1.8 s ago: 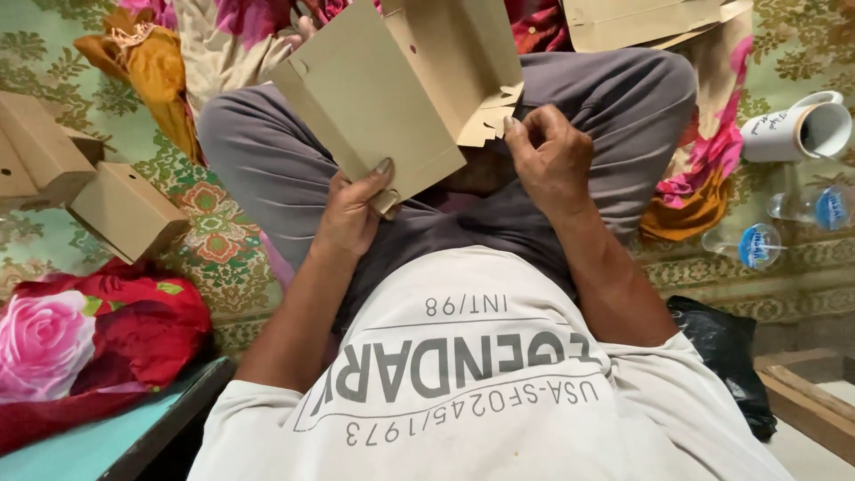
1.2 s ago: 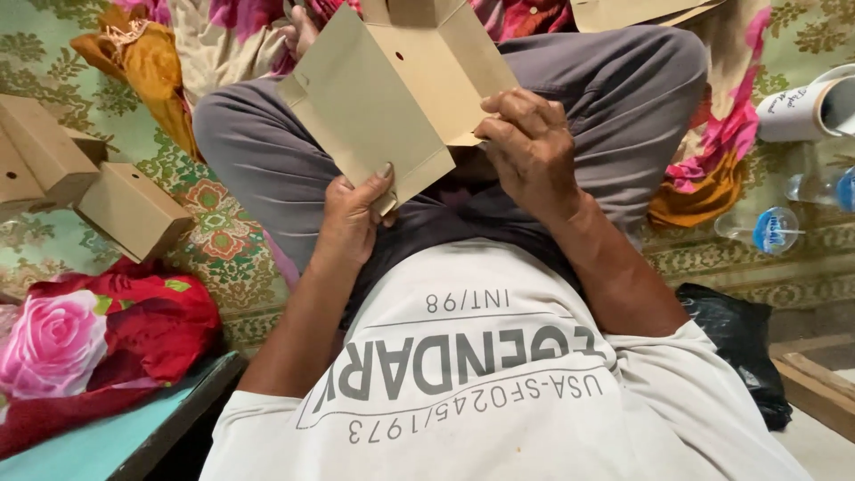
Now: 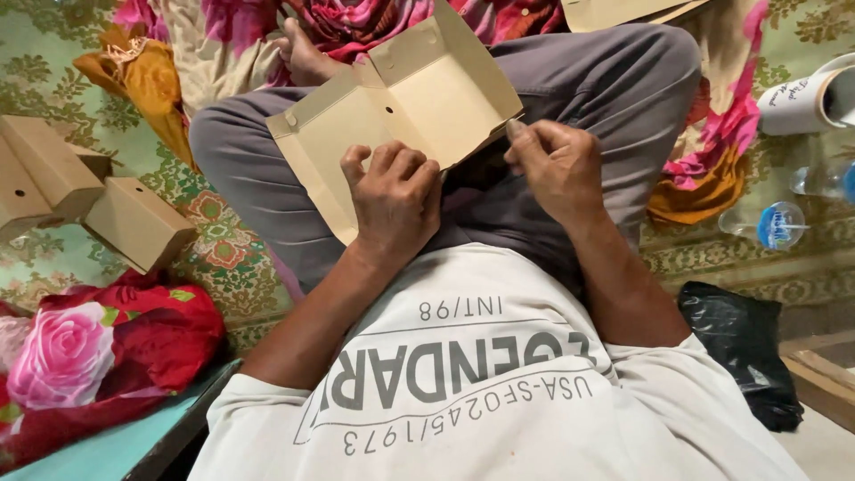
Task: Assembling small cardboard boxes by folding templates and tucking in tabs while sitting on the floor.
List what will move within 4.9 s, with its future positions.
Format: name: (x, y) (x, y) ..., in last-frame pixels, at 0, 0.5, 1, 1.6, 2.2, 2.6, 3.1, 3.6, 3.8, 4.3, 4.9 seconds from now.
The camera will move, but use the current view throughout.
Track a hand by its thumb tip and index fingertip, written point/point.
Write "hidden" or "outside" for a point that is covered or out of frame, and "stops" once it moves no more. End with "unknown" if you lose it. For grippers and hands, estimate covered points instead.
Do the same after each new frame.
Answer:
brown cardboard box template: (398, 123) (405, 118) (405, 107) (411, 117) (421, 109) (432, 100) (424, 106) (406, 124) (409, 120) (430, 104) (455, 86)
left hand: (438, 167)/(432, 180) (452, 166)/(445, 179) (455, 156)/(452, 169) (451, 152)/(446, 163) (449, 148)/(451, 153) (466, 142)/(465, 149) (458, 145)/(459, 145) (402, 181)/(413, 178) (405, 187)/(417, 178) (440, 165)/(449, 162) (469, 154)/(474, 144)
right hand: (513, 125)/(512, 157) (481, 143)/(486, 176) (487, 127)/(486, 147) (485, 149)/(483, 167) (486, 142)/(483, 153) (488, 144)/(491, 157) (480, 149)/(482, 158) (477, 150)/(478, 157) (478, 150)/(478, 154) (490, 132)/(488, 142) (517, 122)/(515, 142)

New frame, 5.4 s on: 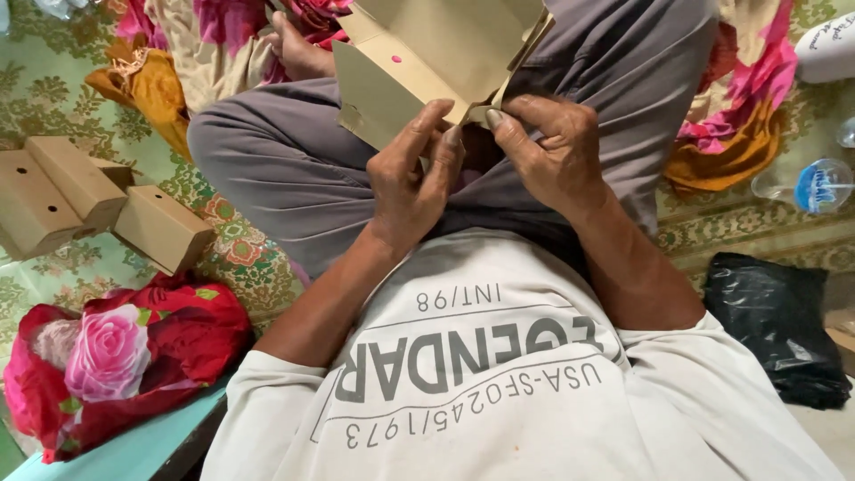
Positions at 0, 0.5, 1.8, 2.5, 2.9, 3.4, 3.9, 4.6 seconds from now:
left hand: (453, 134)/(450, 106) (447, 130)/(461, 121) (467, 124)/(480, 125) (462, 111)/(474, 112) (468, 108)/(478, 109) (468, 108)/(476, 107) (460, 109)/(471, 105) (460, 112)/(464, 102)
right hand: (491, 114)/(493, 124) (492, 112)/(482, 109) (526, 68)/(525, 96) (501, 101)/(505, 111) (498, 105)/(500, 106) (498, 105)/(501, 107) (491, 99)/(493, 94) (481, 103)/(485, 101)

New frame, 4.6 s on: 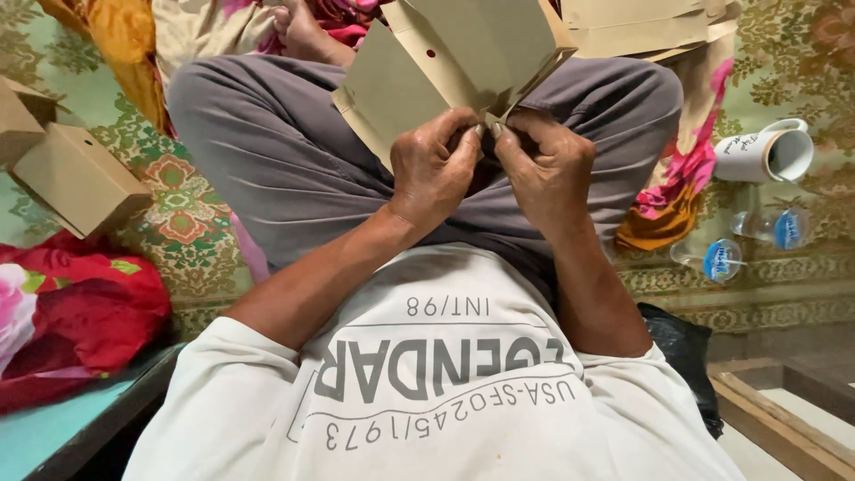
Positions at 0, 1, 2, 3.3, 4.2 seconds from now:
brown cardboard box template: (449, 67) (446, 65) (471, 103) stops
left hand: (474, 130)/(480, 122) (474, 116)/(470, 91) (504, 152)/(508, 161) (477, 126)/(481, 130) (416, 165)/(423, 160)
right hand: (500, 126)/(503, 126) (503, 125)/(500, 125) (510, 161)/(518, 130) (494, 164)/(501, 179) (499, 140)/(503, 161)

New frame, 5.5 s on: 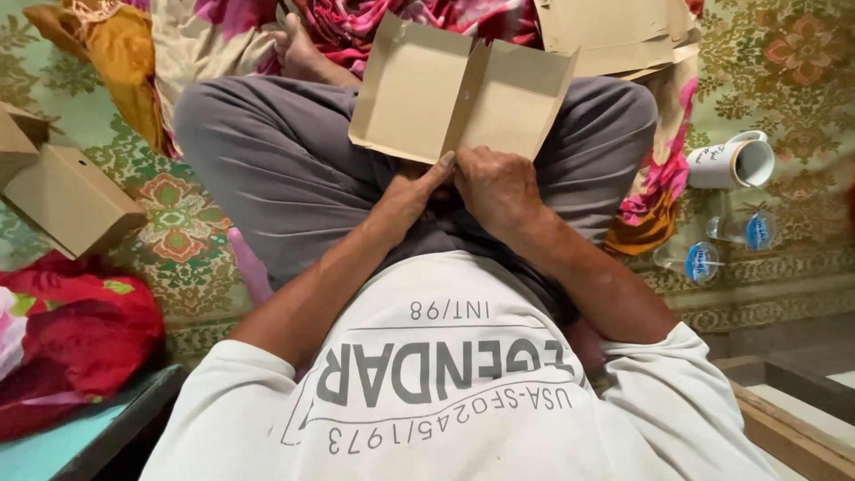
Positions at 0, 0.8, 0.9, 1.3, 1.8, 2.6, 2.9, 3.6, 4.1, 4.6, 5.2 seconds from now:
brown cardboard box template: (464, 99) (465, 102) (466, 102) (467, 103) (467, 109) (467, 91) (472, 82) (405, 89) (409, 182) (413, 171) (425, 141)
left hand: (456, 157)/(446, 170) (442, 168)/(457, 174) (445, 169)/(454, 175) (448, 182)/(448, 170) (448, 177)/(449, 182) (449, 186)/(448, 179) (435, 173)/(438, 178) (406, 145)/(403, 140) (417, 163)/(412, 136) (419, 161)/(412, 128) (419, 160)/(402, 137)
right hand: (459, 172)/(468, 176) (451, 157)/(448, 158) (448, 155)/(450, 162) (448, 158)/(450, 166) (457, 161)/(450, 168) (448, 175)/(464, 180) (448, 171)/(454, 176) (449, 173)/(465, 142) (540, 200)/(546, 124) (501, 246)/(515, 178) (531, 170)/(531, 157)

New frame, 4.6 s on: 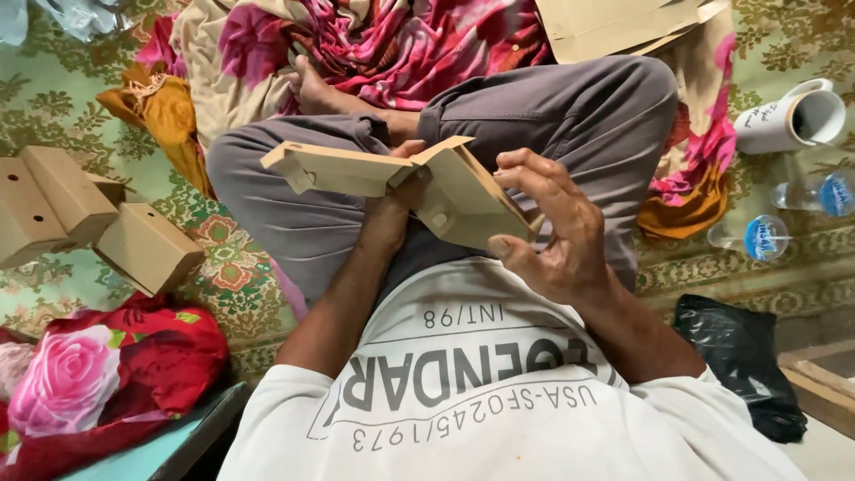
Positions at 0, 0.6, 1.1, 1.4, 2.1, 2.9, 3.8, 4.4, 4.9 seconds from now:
brown cardboard box template: (421, 180) (423, 151) (428, 144) (430, 133) (432, 135) (453, 119) (433, 130) (483, 138) (480, 142)
left hand: (425, 170)/(415, 139) (423, 169)/(408, 149) (423, 159)/(408, 147) (413, 153)/(412, 144) (410, 157)/(413, 152) (431, 177)/(407, 159) (499, 208)/(501, 195) (507, 233)/(501, 229) (501, 227)/(498, 229)
right hand: (489, 248)/(499, 177) (528, 164)/(523, 152) (489, 189)/(498, 168) (514, 195)/(552, 139) (528, 182)/(544, 139) (569, 144)/(563, 119) (507, 182)/(513, 159) (498, 182)/(508, 185) (514, 183)/(529, 197)

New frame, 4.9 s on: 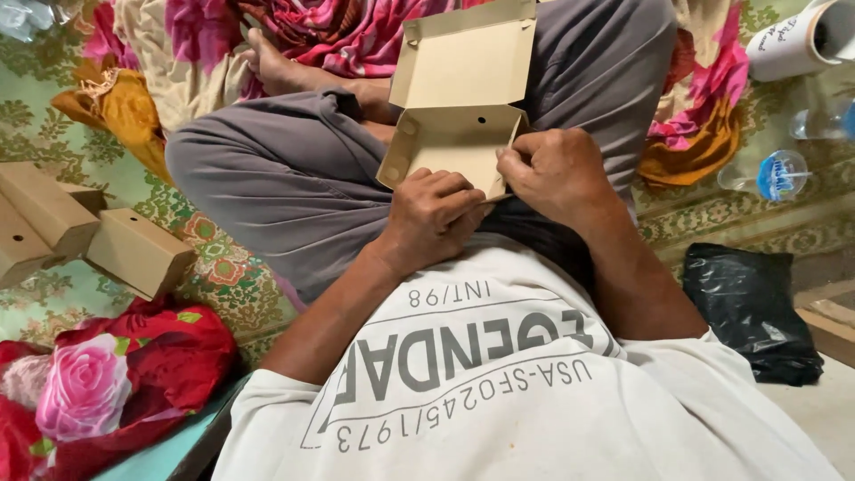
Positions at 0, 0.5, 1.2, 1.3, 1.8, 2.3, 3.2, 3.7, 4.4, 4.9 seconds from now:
brown cardboard box template: (457, 110) (449, 103) (455, 110) (450, 107) (442, 98) (421, 110) (416, 123) (425, 105) (433, 121) (433, 123)
left hand: (487, 202)/(484, 205) (463, 186)/(464, 193) (475, 190)/(473, 196) (479, 193)/(473, 196) (453, 158)/(453, 171) (431, 152)/(432, 165) (431, 176)/(436, 179) (455, 155)/(459, 165) (458, 179)/(453, 202) (454, 174)/(437, 203)
right hand: (500, 150)/(518, 164) (525, 140)/(527, 161) (505, 160)/(510, 176) (506, 155)/(512, 172) (507, 125)/(526, 150) (458, 152)/(460, 167) (448, 169)/(448, 165) (473, 143)/(479, 121) (474, 132)/(469, 109) (477, 126)/(469, 117)

